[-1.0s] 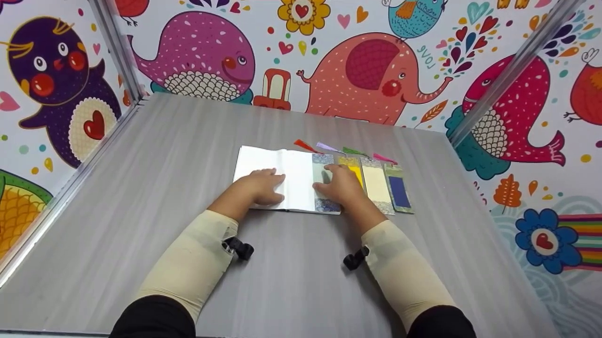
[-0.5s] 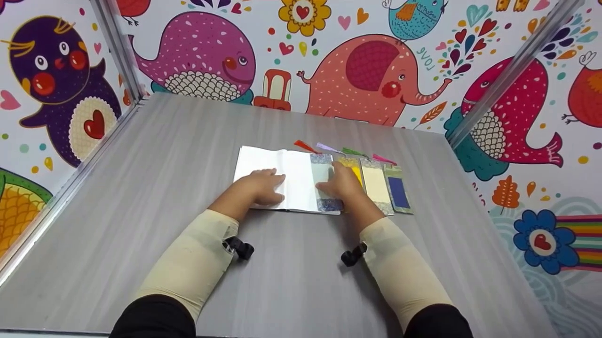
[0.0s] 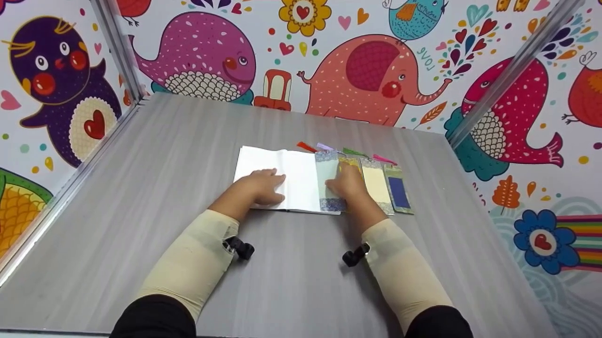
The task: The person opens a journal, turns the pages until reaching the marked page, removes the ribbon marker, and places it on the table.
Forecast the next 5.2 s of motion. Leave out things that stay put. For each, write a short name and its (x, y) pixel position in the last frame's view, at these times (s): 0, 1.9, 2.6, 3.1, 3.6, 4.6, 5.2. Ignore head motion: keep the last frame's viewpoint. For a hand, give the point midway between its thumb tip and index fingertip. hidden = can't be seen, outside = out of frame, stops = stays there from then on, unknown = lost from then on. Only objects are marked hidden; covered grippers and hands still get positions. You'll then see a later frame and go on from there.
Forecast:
pale blue bookmark with red tassel: (329, 182) hidden hidden (420, 192) stops

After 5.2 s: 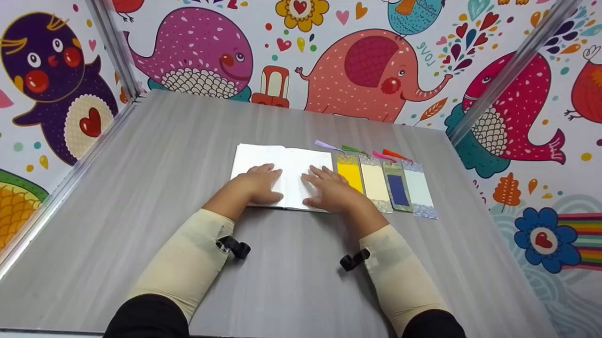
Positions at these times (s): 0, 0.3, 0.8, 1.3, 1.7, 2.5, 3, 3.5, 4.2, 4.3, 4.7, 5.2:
black-covered journal: (283, 177) (283, 177) (283, 177) (284, 176) (284, 175) (285, 173) (293, 172) (300, 172) (303, 173) (304, 174) (307, 171) (310, 173)
left hand: (281, 186) (279, 188) (274, 192) (272, 191) (272, 189) (261, 154) (266, 141) (284, 147) (301, 155) (301, 154) (306, 159) (307, 161)

